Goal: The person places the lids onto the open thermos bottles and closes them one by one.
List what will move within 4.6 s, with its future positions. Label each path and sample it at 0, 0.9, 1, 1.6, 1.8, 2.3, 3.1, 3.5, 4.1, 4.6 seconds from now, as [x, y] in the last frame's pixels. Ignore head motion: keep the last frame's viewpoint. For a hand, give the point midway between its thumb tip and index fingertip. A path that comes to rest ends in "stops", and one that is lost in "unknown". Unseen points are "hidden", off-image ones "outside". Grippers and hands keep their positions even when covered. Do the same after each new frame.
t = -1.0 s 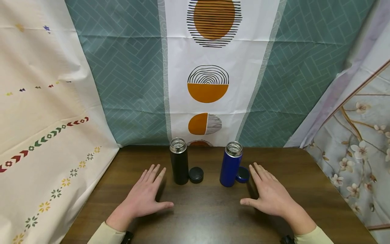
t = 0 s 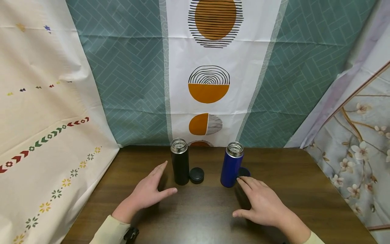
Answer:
left hand: [169, 175] [171, 164] [171, 163] [174, 160] [174, 159] [176, 156] [178, 155] [178, 156] [179, 157] [181, 160]
right hand: [234, 196] [220, 199] [218, 198] [209, 192] [205, 189] [198, 181] [192, 173] stops

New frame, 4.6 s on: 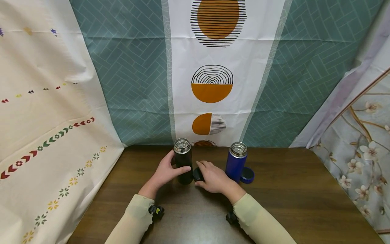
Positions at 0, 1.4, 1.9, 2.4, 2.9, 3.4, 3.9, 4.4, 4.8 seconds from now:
black thermos bottle: [184, 163] [184, 163] [184, 163] [184, 164] [184, 166] [187, 170] [193, 174] [201, 180] [204, 183]
black thermos lid: [199, 175] [198, 175] [199, 175] [199, 177] [200, 179] [204, 183] [211, 187] [219, 192] [225, 195]
left hand: [184, 160] [185, 160] [185, 160] [185, 160] [185, 163] [189, 167] [196, 171] [204, 177] [207, 181]
right hand: [194, 173] [195, 174] [195, 175] [195, 177] [197, 179] [200, 184] [207, 189] [215, 192] [221, 195]

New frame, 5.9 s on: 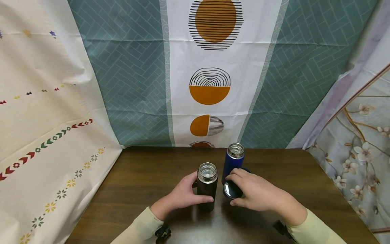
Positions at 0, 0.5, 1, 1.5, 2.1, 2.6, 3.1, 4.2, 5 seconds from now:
black thermos lid: [232, 189] [235, 182] [235, 174] [234, 166] [231, 163] [226, 164] [220, 165] [210, 167] [208, 168]
right hand: [227, 192] [229, 184] [227, 177] [226, 170] [223, 167] [218, 167] [213, 169] [202, 171] [200, 172]

